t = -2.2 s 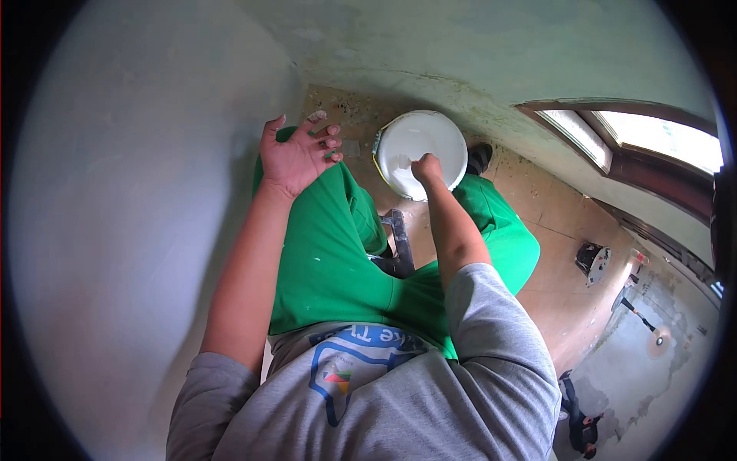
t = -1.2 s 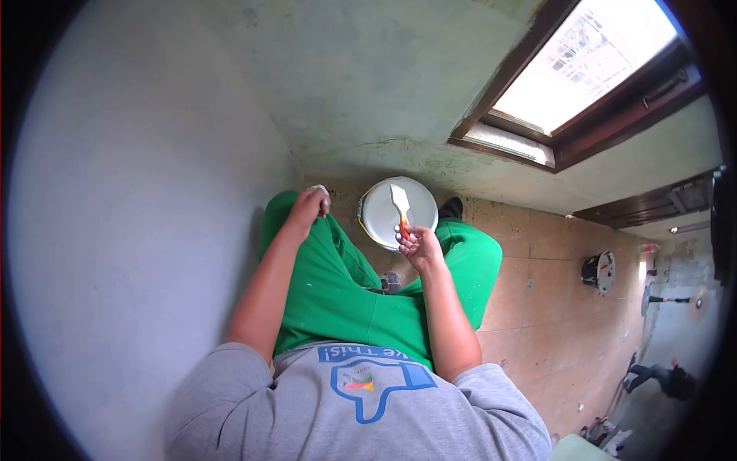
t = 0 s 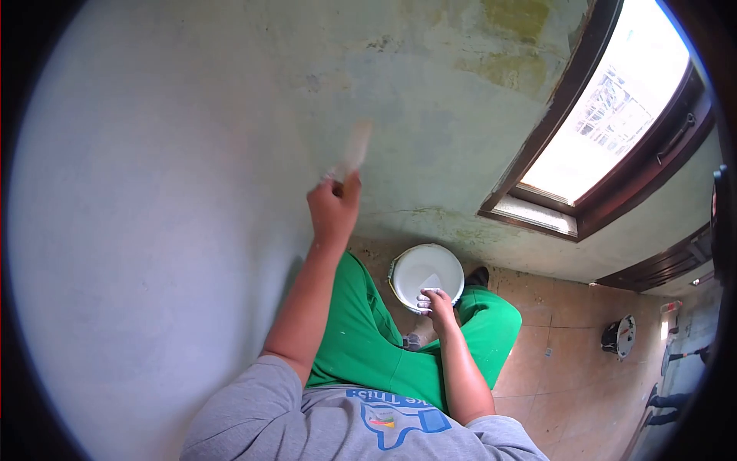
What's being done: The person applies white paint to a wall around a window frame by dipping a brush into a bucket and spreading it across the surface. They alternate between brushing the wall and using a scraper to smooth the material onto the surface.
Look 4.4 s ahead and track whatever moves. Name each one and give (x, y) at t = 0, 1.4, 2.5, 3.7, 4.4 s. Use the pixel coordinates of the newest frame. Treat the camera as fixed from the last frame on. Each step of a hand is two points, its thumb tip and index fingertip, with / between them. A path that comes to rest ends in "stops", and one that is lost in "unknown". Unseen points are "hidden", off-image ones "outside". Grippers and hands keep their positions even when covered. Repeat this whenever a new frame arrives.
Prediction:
paintbrush with orange handle: (351, 159) (325, 98) (339, 118) (332, 121) (308, 92)
left hand: (354, 176)/(347, 182) (327, 121)/(322, 117) (337, 139)/(333, 136) (327, 139)/(325, 135) (306, 115)/(305, 109)

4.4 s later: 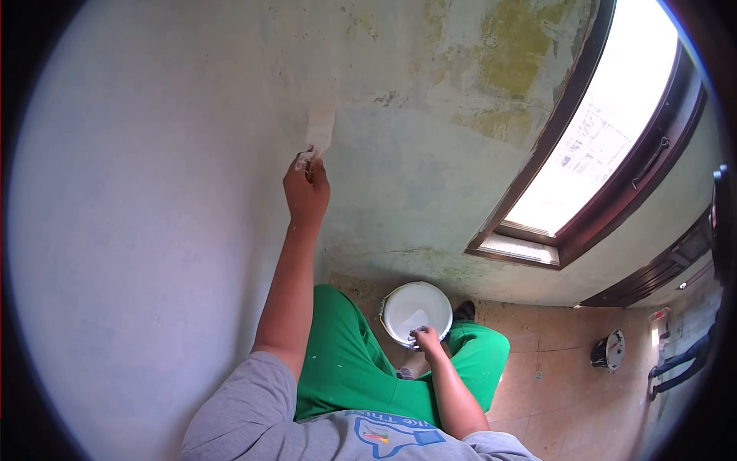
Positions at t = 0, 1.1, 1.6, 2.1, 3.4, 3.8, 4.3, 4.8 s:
paintbrush with orange handle: (318, 141) (307, 168) (309, 141) (307, 166) (321, 151) (318, 161) (324, 159) (325, 161)
left hand: (316, 163)/(315, 156) (316, 190)/(303, 186) (313, 163)/(309, 159) (305, 185)/(302, 183) (321, 173)/(317, 169) stops

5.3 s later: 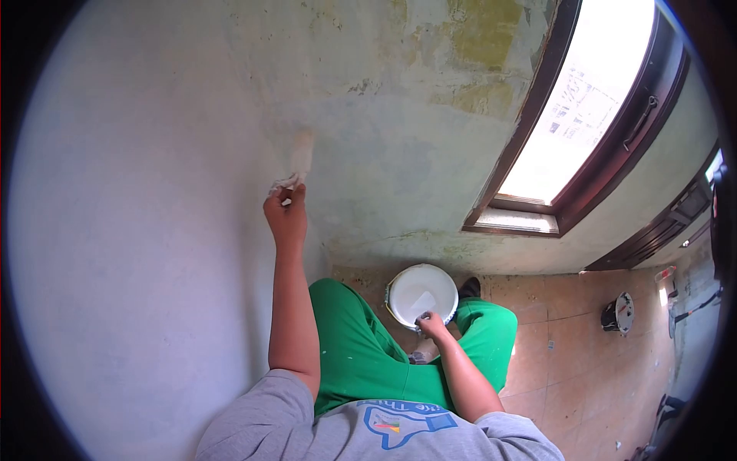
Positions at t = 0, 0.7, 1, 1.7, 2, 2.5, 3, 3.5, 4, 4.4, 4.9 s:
paintbrush with orange handle: (298, 167) (305, 156) (330, 156) (368, 193) (413, 251) (408, 269) (391, 272) (360, 244) (281, 150) (279, 145) (269, 138)
left hand: (302, 184)/(298, 177) (311, 183)/(310, 177) (334, 172)/(332, 168) (371, 213)/(364, 210) (412, 266)/(402, 261) (402, 285)/(395, 283) (390, 277)/(387, 283) (360, 254)/(366, 258) (281, 162)/(287, 171) (276, 160)/(285, 169) (269, 154)/(281, 167)

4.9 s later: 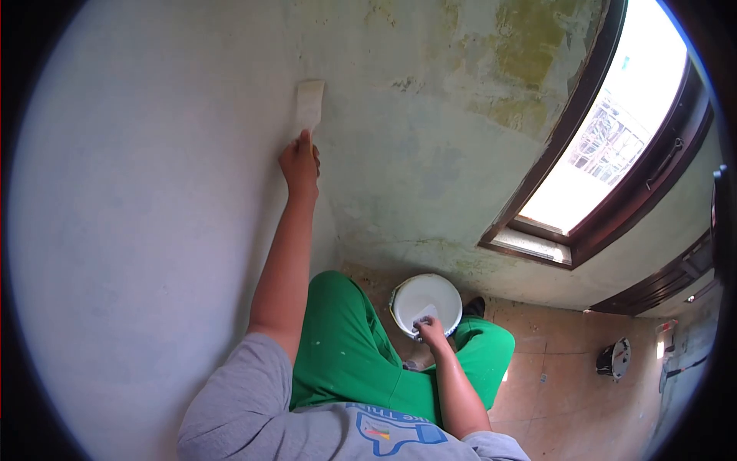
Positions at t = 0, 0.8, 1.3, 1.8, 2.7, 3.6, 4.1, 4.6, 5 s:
paintbrush with orange handle: (307, 116) (311, 121) (315, 146) (315, 135) (316, 158) (332, 155) (347, 173) (414, 265) (421, 281)
left hand: (305, 132)/(315, 147) (316, 147)/(314, 153) (321, 170)/(321, 168) (319, 151)/(318, 151) (320, 177)/(317, 167) (331, 173)/(330, 164) (347, 199)/(344, 187) (399, 271)/(395, 287) (403, 289)/(396, 291)
right hand: (414, 322)/(416, 323) (416, 323)/(417, 321) (417, 325)/(419, 325) (415, 322)/(416, 322) (414, 325)/(414, 324) (412, 324)/(413, 325) (413, 325)/(415, 325) (414, 293)/(411, 298) (408, 283)/(404, 293)

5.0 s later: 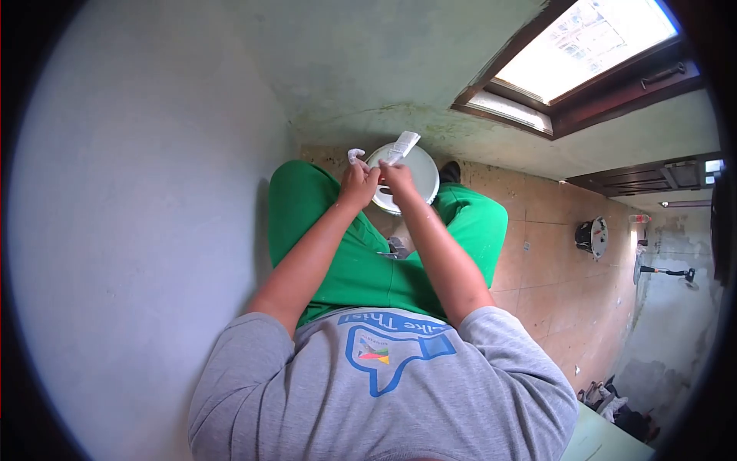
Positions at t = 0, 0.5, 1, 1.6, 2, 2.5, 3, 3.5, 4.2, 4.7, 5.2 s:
paintbrush with orange handle: (395, 154) (411, 182) (400, 185) (405, 173) (413, 177) (406, 175) (346, 97) (206, 0) (212, 18) (234, 45) outside
left hand: (376, 166)/(368, 171) (363, 151)/(364, 159) (366, 151)/(367, 159) (365, 151)/(365, 158) (370, 153)/(369, 161) (410, 185)/(392, 188) (341, 116)/(337, 123) (217, 28)/(204, 21) (219, 46)/(213, 36) (235, 63)/(231, 54) (231, 19)/(231, 14)
right hand: (380, 158)/(378, 170) (414, 188)/(416, 189) (403, 188)/(404, 186) (417, 176)/(416, 183) (417, 182)/(411, 185) (394, 189)/(391, 192) (404, 185)/(408, 184) (401, 195)/(401, 195) (398, 197)/(399, 197) stops

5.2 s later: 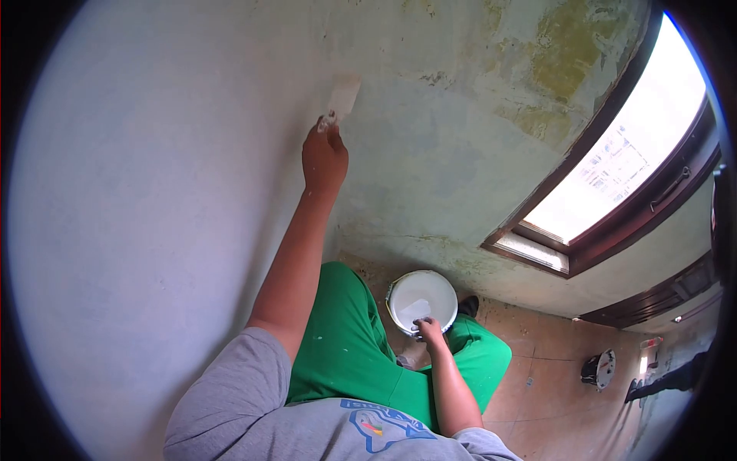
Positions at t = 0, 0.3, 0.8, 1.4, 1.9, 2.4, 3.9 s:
paintbrush with orange handle: (339, 108) (341, 147) (323, 107) (327, 153) (347, 110) (346, 133) (316, 111)
left hand: (334, 127)/(333, 121) (334, 165)/(331, 163) (320, 135)/(321, 126) (325, 170)/(322, 165) (336, 130)/(336, 123) (333, 151)/(331, 144) (310, 130)/(308, 129)

